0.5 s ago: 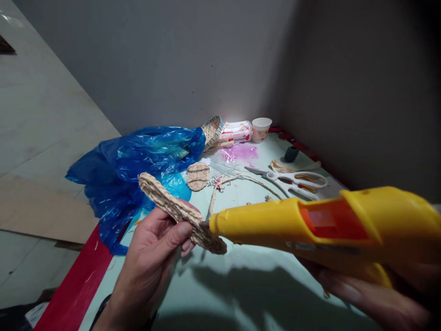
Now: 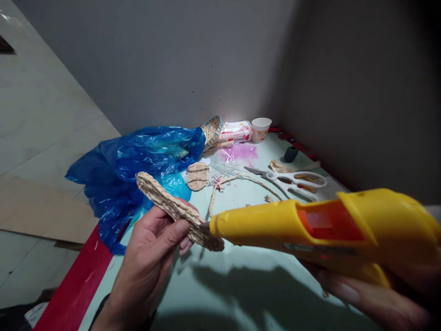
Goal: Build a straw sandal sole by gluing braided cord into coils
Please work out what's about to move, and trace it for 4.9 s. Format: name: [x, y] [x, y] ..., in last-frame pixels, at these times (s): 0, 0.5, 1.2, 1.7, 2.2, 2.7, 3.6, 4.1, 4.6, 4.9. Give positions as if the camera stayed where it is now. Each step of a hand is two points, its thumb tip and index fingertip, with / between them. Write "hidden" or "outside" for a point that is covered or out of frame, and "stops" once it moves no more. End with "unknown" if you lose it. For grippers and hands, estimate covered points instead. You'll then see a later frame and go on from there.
coiled straw sandal sole: [179, 211] [178, 213] [174, 210] [172, 209] [172, 208] [169, 209] [165, 205] [171, 209] [165, 204] [164, 200]
yellow hot glue gun: hidden hidden [315, 229] [314, 230] [316, 231] [314, 230] [302, 229] [304, 229] [290, 199] [280, 219]
left hand: [193, 216]/[190, 214] [192, 217]/[185, 215] [188, 218]/[182, 211] [183, 213]/[180, 210] [187, 213]/[183, 209] [184, 212]/[178, 207] [175, 207]/[170, 204] [182, 209]/[176, 206] [174, 204]/[169, 199] [175, 202]/[169, 197]

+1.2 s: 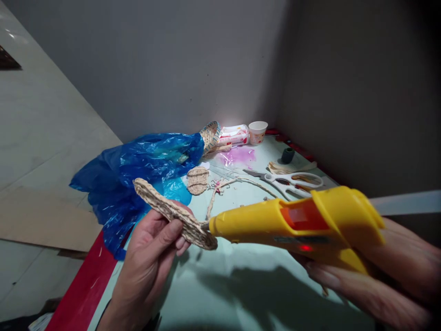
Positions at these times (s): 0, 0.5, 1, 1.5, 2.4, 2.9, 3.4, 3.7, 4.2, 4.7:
coiled straw sandal sole: [175, 213] [173, 212] [174, 211] [171, 212] [167, 209] [172, 212] [167, 207] [166, 204] [175, 217] [194, 226]
yellow hot glue gun: [305, 225] [303, 226] [302, 227] [302, 226] [293, 226] [294, 226] [282, 199] [276, 218] [260, 235] [240, 235]
braided straw cord: [240, 179] [240, 179] [240, 179] [240, 179] [240, 179] [240, 179] [240, 179] [240, 179] [240, 179] [223, 192]
left hand: [188, 220]/[183, 214] [184, 215]/[181, 213] [188, 216]/[184, 212] [184, 214]/[179, 210] [176, 210]/[172, 207] [183, 212]/[177, 209] [175, 207]/[170, 203] [176, 205]/[171, 201] [183, 213]/[182, 200] [199, 223]/[199, 210]
right hand: [311, 274]/[284, 224] [312, 279]/[286, 225] [307, 273]/[279, 209] [309, 276]/[284, 213] [306, 284]/[270, 231] [301, 280]/[268, 233] [302, 235]/[281, 244] [285, 229]/[285, 250] [269, 226]/[268, 231] [237, 239]/[216, 226]

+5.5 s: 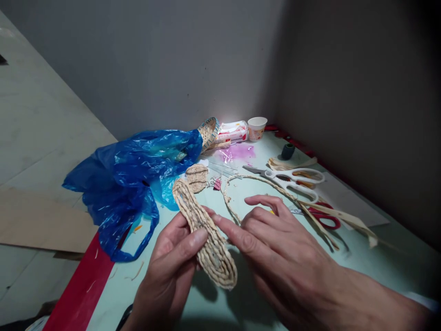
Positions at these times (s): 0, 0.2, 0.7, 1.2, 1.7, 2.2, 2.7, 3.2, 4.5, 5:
coiled straw sandal sole: [205, 234] [206, 236] [211, 233] [216, 247] [220, 256] [214, 248] [220, 254] [223, 256] [224, 244] [220, 239]
braided straw cord: [225, 193] [226, 194] [231, 188] [233, 182] [234, 180] [233, 179] [235, 180] [236, 181] [237, 176] [235, 177]
left hand: [207, 226]/[210, 211] [208, 225]/[210, 210] [211, 224]/[210, 210] [196, 216]/[202, 221] [211, 227]/[210, 231] [201, 221]/[204, 228] [201, 234]/[214, 244] [206, 232]/[216, 240] [211, 215]/[210, 221] [207, 210]/[203, 210]
right hand: [244, 254]/[214, 223] [248, 251]/[216, 226] [245, 236]/[256, 256] [258, 227]/[250, 242] [252, 238]/[256, 257] [252, 230]/[246, 247] [247, 241]/[244, 258] [247, 243]/[244, 253] [254, 229]/[245, 243] [257, 230]/[237, 233]

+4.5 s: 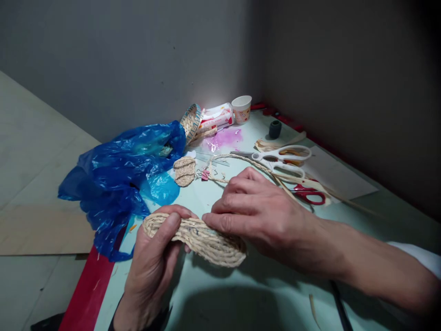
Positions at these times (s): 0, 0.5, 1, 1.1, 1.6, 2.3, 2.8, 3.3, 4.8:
coiled straw sandal sole: [196, 237] [190, 233] [178, 227] [182, 227] [192, 241] [199, 248] [203, 254] [199, 253] [186, 264]
braided straw cord: [214, 165] [209, 166] [206, 166] [206, 165] [203, 170] [195, 177] [197, 181] [196, 180] [189, 182]
left hand: [182, 210]/[185, 216] [178, 206]/[178, 205] [170, 208]/[168, 199] [173, 210]/[170, 196] [179, 215]/[185, 211] [199, 235]/[207, 238] [200, 236]/[207, 242] [198, 234]/[205, 242] [195, 221]/[201, 232]
right hand: [221, 219]/[220, 233] [227, 219]/[205, 226] [217, 220]/[203, 215] [218, 215]/[206, 213] [217, 223]/[207, 224] [213, 235]/[202, 215] [217, 229]/[215, 232] [225, 228]/[209, 236] [220, 251]/[197, 231]

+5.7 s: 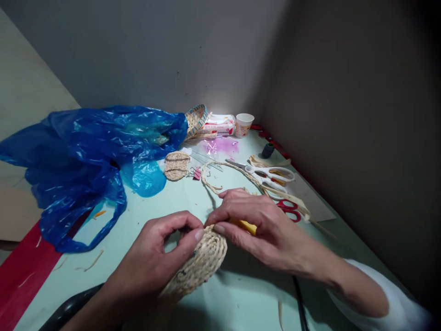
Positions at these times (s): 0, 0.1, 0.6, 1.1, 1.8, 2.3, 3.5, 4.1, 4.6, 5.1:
coiled straw sandal sole: [195, 264] [195, 264] [196, 258] [191, 239] [186, 251] [190, 251] [181, 257] [183, 242] [186, 227] [188, 220]
left hand: [208, 228]/[205, 245] [206, 227]/[204, 242] [206, 225]/[203, 240] [197, 212]/[198, 223] [202, 213]/[206, 223] [205, 217]/[213, 235] [199, 224]/[210, 200] [178, 193]/[187, 207] [192, 214]/[188, 221] [190, 206]/[198, 205]
right hand: [215, 229]/[207, 231] [215, 228]/[207, 229] [219, 226]/[205, 230] [209, 242]/[201, 219] [217, 244]/[203, 215] [220, 239]/[203, 214] [231, 231]/[210, 206] [228, 226]/[213, 206] [224, 218]/[213, 199] [225, 214]/[216, 196]

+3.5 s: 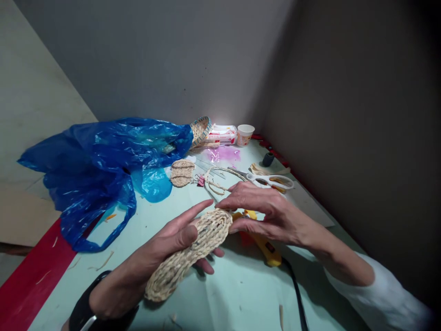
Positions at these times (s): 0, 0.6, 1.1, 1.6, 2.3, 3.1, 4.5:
coiled straw sandal sole: [189, 253] [191, 241] [193, 228] [195, 221] [192, 217] [181, 224] [170, 277]
braided straw cord: [208, 179] [205, 179] [202, 179] [203, 180] [204, 179] [204, 180] [218, 200]
left hand: [206, 223]/[214, 204] [186, 197]/[194, 210] [198, 216]/[194, 223] [196, 209]/[203, 209] [145, 182]/[153, 183] [137, 180]/[135, 194] [0, 218]/[30, 174]
right hand: [233, 232]/[215, 209] [231, 227]/[217, 209] [227, 221]/[217, 204] [228, 217]/[219, 201] [226, 216]/[220, 200] [208, 229]/[204, 210] unknown

